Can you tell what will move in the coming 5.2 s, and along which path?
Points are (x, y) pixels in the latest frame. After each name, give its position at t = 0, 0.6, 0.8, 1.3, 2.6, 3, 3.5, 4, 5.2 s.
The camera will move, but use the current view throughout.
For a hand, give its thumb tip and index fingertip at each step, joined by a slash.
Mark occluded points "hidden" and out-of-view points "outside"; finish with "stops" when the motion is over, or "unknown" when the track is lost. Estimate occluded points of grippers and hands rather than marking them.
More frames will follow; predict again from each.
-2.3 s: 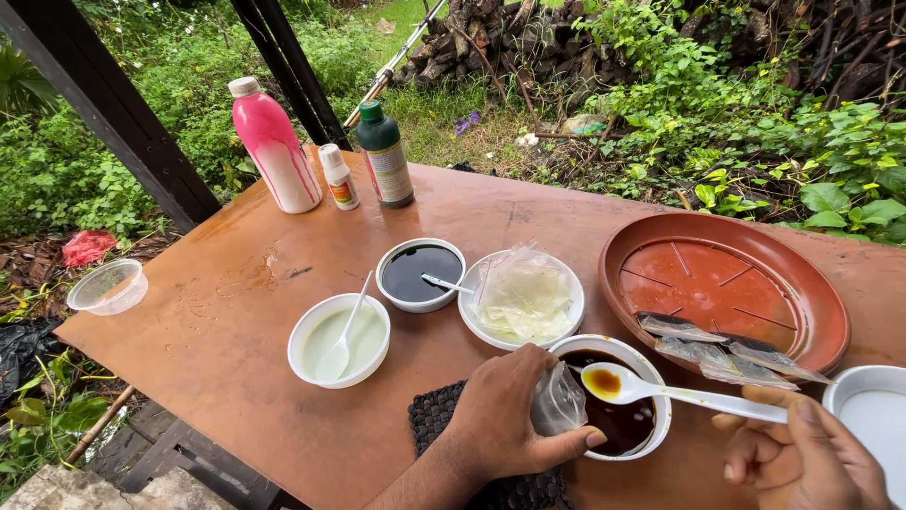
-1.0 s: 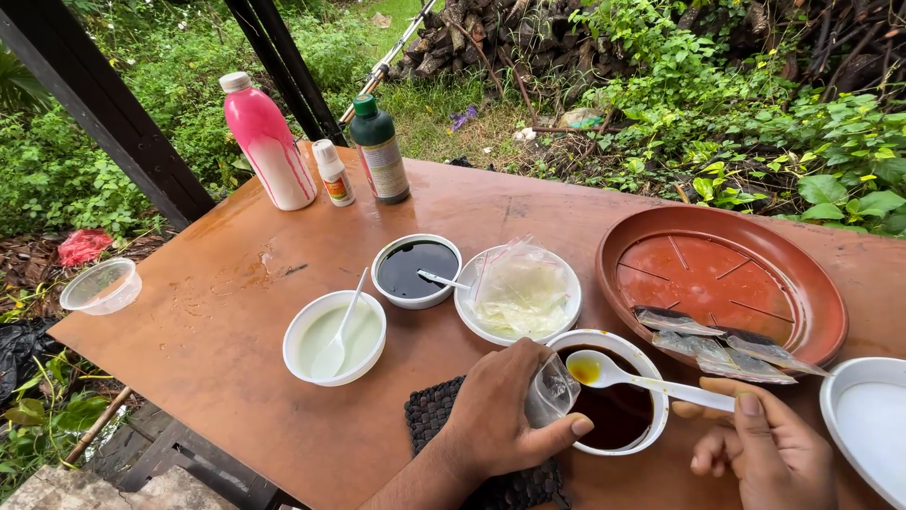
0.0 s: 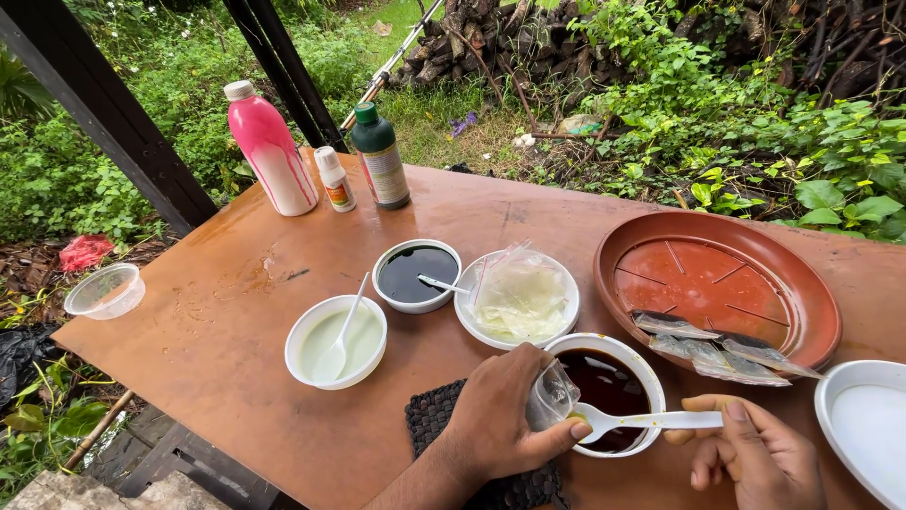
white plastic spoon: (640, 421) (655, 404) (667, 386) (633, 438) (641, 387) (637, 401) (638, 414) (648, 410) (684, 374)
left hand: (584, 423)/(553, 379) (593, 434)/(558, 377) (595, 433)/(549, 377) (601, 447)/(557, 385) (579, 404)/(536, 372) (579, 405)/(536, 372) (579, 407)/(538, 371) (588, 425)/(545, 385) (593, 436)/(546, 379)
right hand: (730, 401)/(687, 406) (757, 393)/(715, 395) (781, 384)/(738, 385) (711, 494)/(688, 438) (724, 394)/(687, 387) (721, 396)/(684, 393) (723, 401)/(684, 403) (739, 395)/(701, 398) (807, 387)/(761, 384)

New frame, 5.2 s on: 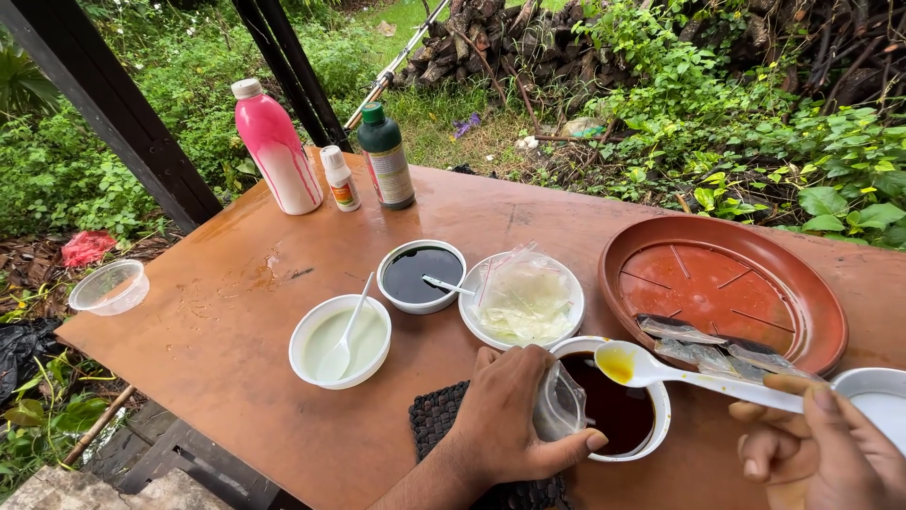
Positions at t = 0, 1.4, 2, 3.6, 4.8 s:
white plastic spoon: (688, 378) (641, 421) (649, 425) hidden (644, 396)
left hand: (598, 439)/(551, 382) (587, 420)/(553, 371) (588, 417)/(554, 370) (595, 430)/(548, 386) (590, 423)/(551, 382)
right hand: (812, 394)/(766, 389) (727, 410)/(687, 409) (736, 408)/(696, 411) unknown

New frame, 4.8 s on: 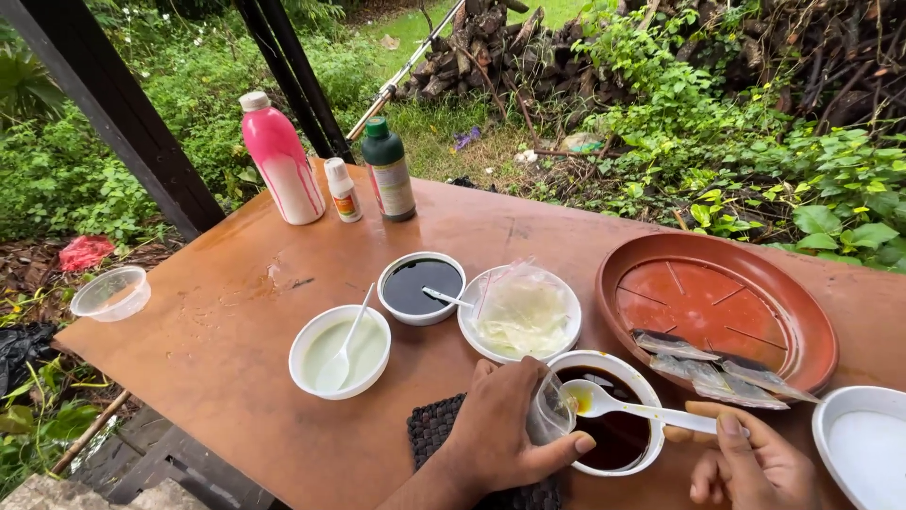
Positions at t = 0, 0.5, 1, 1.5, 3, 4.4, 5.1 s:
white plastic spoon: (640, 411) (639, 436) (645, 425) (642, 417) (646, 414) (651, 418) (658, 397)
right hand: (724, 410)/(689, 409) (713, 417)/(678, 422) (724, 413)/(689, 415) (727, 411)/(692, 411) (734, 410)/(701, 410) (734, 427)/(705, 416) (738, 409)/(711, 399)

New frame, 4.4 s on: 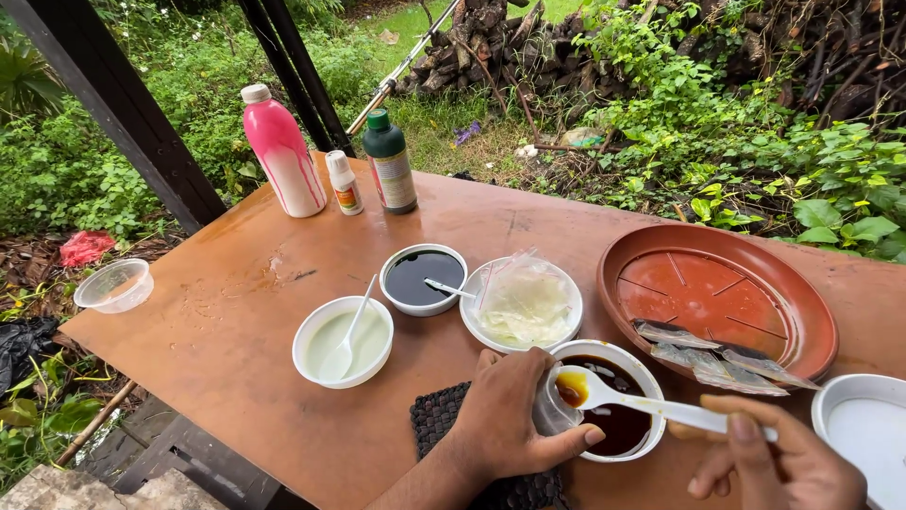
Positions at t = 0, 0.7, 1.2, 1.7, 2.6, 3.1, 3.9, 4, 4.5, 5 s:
white plastic spoon: (651, 405) (659, 386) (646, 397) (643, 414) (650, 422) (663, 390) (635, 438) (657, 419) (648, 404) (641, 401)
left hand: (597, 432)/(548, 391) (589, 417)/(550, 382) (585, 409)/(550, 380) (583, 409)/(551, 380) (590, 419)/(555, 381) (593, 425)/(551, 384) (599, 433)/(560, 380) (596, 433)/(557, 385) (589, 419)/(554, 378) (587, 418)/(552, 382)
right hand: (734, 412)/(705, 403) (738, 396)/(712, 387) (723, 406)/(694, 394) (730, 406)/(694, 404) (740, 405)/(706, 408) (763, 393)/(728, 391) (706, 493)/(685, 441) (750, 432)/(716, 414) (735, 400)/(702, 395) (726, 408)/(689, 396)

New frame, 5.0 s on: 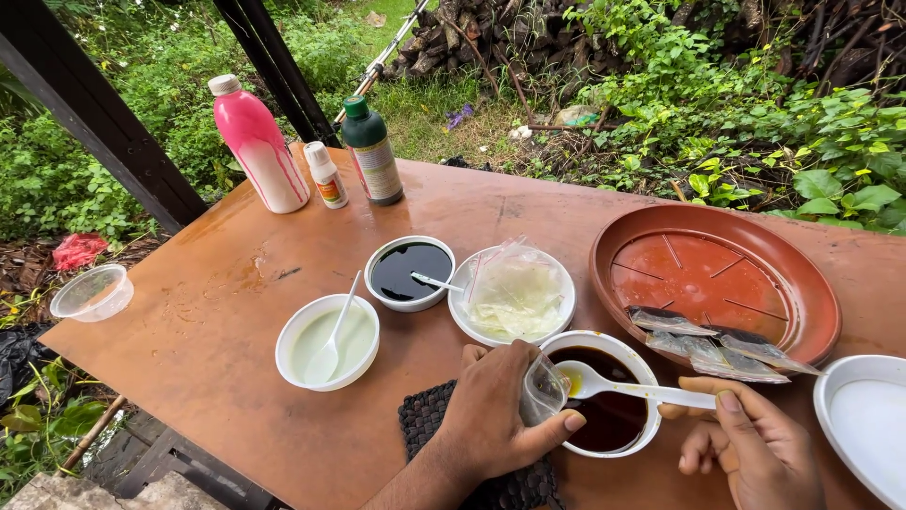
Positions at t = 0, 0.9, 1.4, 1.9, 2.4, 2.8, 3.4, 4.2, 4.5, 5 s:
white plastic spoon: (636, 390) (645, 421) (648, 413) (663, 382) (649, 399) (620, 433) (641, 376) (625, 392) (630, 403) (633, 412)
left hand: (577, 415)/(541, 376) (578, 413)/(540, 379) (581, 416)/(542, 377) (581, 423)/(544, 379) (591, 437)/(544, 386) (588, 437)/(553, 381) (580, 422)/(538, 366) (571, 415)/(540, 366) stops
right hand: (724, 395)/(686, 383) (733, 392)/(696, 400) (739, 389)/(704, 398) (773, 376)/(740, 381) (766, 401)/(732, 401) outside/(675, 457) (736, 387)/(708, 383) (714, 398)/(674, 388) (713, 398)/(673, 393) (717, 399)/(678, 397)

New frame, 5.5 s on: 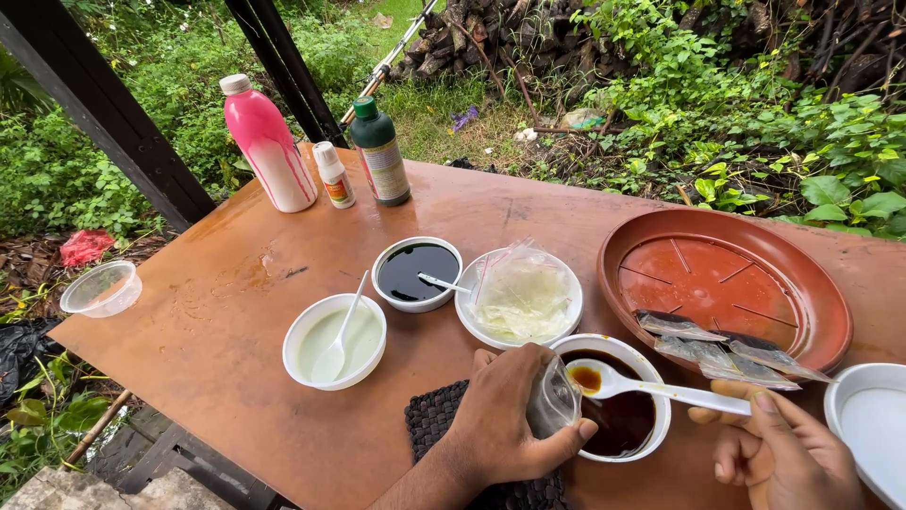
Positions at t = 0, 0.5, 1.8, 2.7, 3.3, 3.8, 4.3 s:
white plastic spoon: (653, 388) (652, 392) (636, 402) (644, 407) (645, 396) (662, 376) hidden
right hand: (759, 395)/(719, 388) (765, 419)/(725, 404) (718, 403)/(683, 395) (729, 401)/(692, 395) (739, 396)/(701, 389) (781, 389)/(738, 379) unknown

